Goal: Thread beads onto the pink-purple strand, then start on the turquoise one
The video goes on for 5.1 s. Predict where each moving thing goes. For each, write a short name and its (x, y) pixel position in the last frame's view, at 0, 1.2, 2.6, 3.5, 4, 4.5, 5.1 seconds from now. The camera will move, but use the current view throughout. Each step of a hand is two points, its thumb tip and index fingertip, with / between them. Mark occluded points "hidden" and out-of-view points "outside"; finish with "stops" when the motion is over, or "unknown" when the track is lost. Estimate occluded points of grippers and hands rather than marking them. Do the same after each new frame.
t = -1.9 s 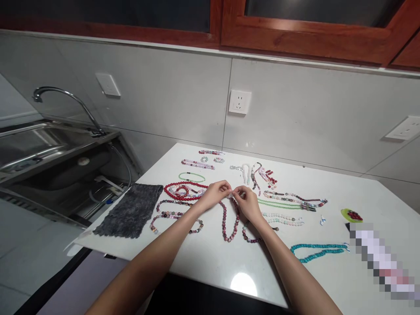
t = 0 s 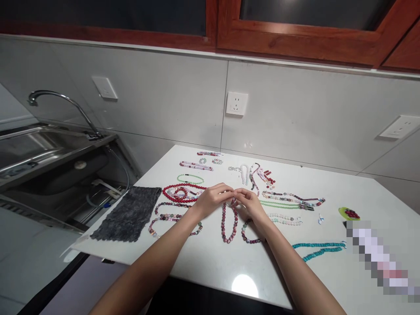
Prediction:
left hand: (230, 198)/(237, 198) (232, 201)/(233, 200) (228, 201)/(232, 199) (225, 197)/(227, 196) (224, 197)/(225, 196) (226, 195)/(227, 194) (229, 195)/(230, 194)
right hand: (236, 194)/(233, 196) (238, 200)/(238, 201) stops

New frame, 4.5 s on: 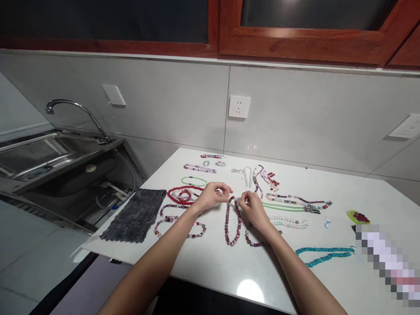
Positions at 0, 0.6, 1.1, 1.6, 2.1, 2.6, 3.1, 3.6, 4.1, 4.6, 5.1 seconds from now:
left hand: (229, 198)/(230, 197) (232, 197)/(233, 196) (235, 196)/(234, 192) (237, 199)/(239, 201) (236, 196)/(237, 197) (236, 196)/(236, 198) (236, 198)/(235, 197) (235, 197)/(235, 196) (237, 197)/(236, 196) (234, 200)/(237, 201) (232, 200)/(237, 199)
right hand: (243, 200)/(243, 203) (243, 199)/(244, 203) (242, 198)/(240, 201) (241, 197)/(238, 198) (239, 197)/(237, 199) (240, 199)/(239, 203) (241, 201)/(238, 200) (236, 200)/(234, 199) (238, 200)/(237, 202) (239, 201)/(237, 202) (240, 195)/(233, 195)

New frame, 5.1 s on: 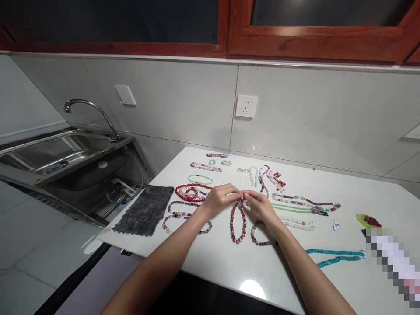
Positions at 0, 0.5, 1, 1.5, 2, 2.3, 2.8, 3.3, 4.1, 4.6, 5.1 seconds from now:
left hand: (238, 199)/(243, 198) (240, 201)/(248, 200) (241, 202)/(249, 200) (242, 199)/(244, 198) (241, 203)/(242, 203) (240, 200)/(241, 199) (241, 205)/(243, 203) (243, 207)/(243, 206) (244, 210)/(242, 210) (246, 213)/(245, 213) (247, 214)/(244, 214)
right hand: (247, 194)/(239, 193) (247, 195)/(244, 198) (249, 197)/(248, 200) (250, 195)/(248, 200) (250, 199)/(249, 200) (251, 199)/(250, 199) (251, 200)/(251, 202) (251, 199)/(252, 202) (252, 200)/(253, 202) stops

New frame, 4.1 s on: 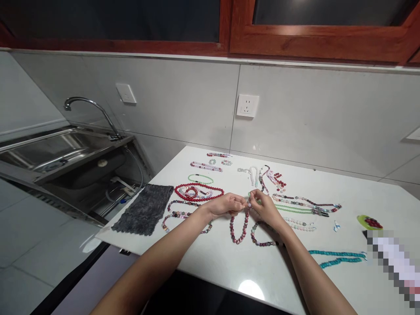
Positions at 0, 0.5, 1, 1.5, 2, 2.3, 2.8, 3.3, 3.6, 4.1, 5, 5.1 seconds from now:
left hand: (245, 211)/(242, 210) (246, 213)/(245, 213) (248, 214)/(245, 214) (243, 194)/(241, 197) (248, 196)/(246, 196) (246, 195)/(245, 193) (246, 198)/(245, 199) (245, 195)/(244, 196) (244, 195)/(243, 195) (247, 198)/(247, 196) (242, 197)/(244, 196) (241, 198)/(245, 199)
right hand: (253, 200)/(254, 202) (253, 199)/(254, 201) (254, 198)/(256, 200) (256, 196)/(256, 197) (255, 196)/(255, 197) (251, 200)/(250, 201) (250, 199)/(246, 197) (249, 198)/(247, 200) (248, 202)/(246, 205) (246, 200)/(242, 197) (246, 200)/(244, 201) (246, 200)/(244, 201)

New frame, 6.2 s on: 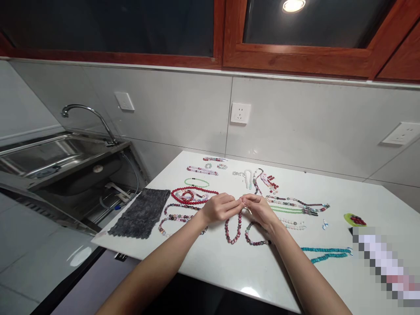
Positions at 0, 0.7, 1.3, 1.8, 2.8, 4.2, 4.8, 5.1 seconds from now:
left hand: (234, 210)/(243, 208) (235, 202)/(241, 202) (232, 198)/(233, 200) (229, 202)/(232, 200) (232, 210)/(236, 208) (240, 201)/(246, 199) (246, 202)/(248, 202) (245, 199)/(245, 200)
right hand: (244, 201)/(242, 202) (246, 196)/(243, 200) (248, 200)/(245, 203) (251, 201)/(250, 205) (252, 200)/(252, 204) (254, 197)/(253, 201) (255, 197)/(255, 201) (257, 200)/(256, 202)

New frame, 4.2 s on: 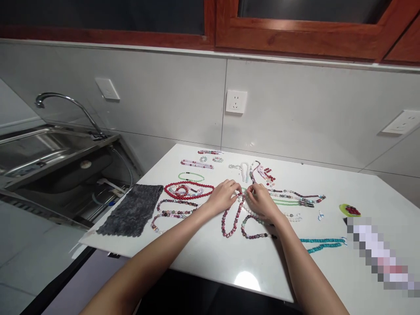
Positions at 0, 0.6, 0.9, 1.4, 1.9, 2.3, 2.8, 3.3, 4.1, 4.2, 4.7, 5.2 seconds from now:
left hand: (236, 195)/(242, 193) (242, 195)/(244, 196) (241, 193)/(241, 193) (232, 199)/(234, 198) (231, 203)/(233, 201) (228, 209)/(232, 207) (234, 194)/(234, 194) (233, 194)/(232, 186) (233, 192)/(233, 193) (233, 193)/(233, 194) (232, 194)/(233, 195) (231, 193)/(230, 192)
right hand: (251, 191)/(249, 194) (252, 191)/(251, 195) (254, 193)/(252, 196) (249, 195)/(248, 199) (247, 195)/(248, 201) (245, 196)/(246, 200) (241, 194)/(240, 197) (250, 201)/(240, 201) (238, 194)/(237, 197) (239, 194)/(237, 198) (237, 196)/(236, 198) (234, 199)/(234, 195)

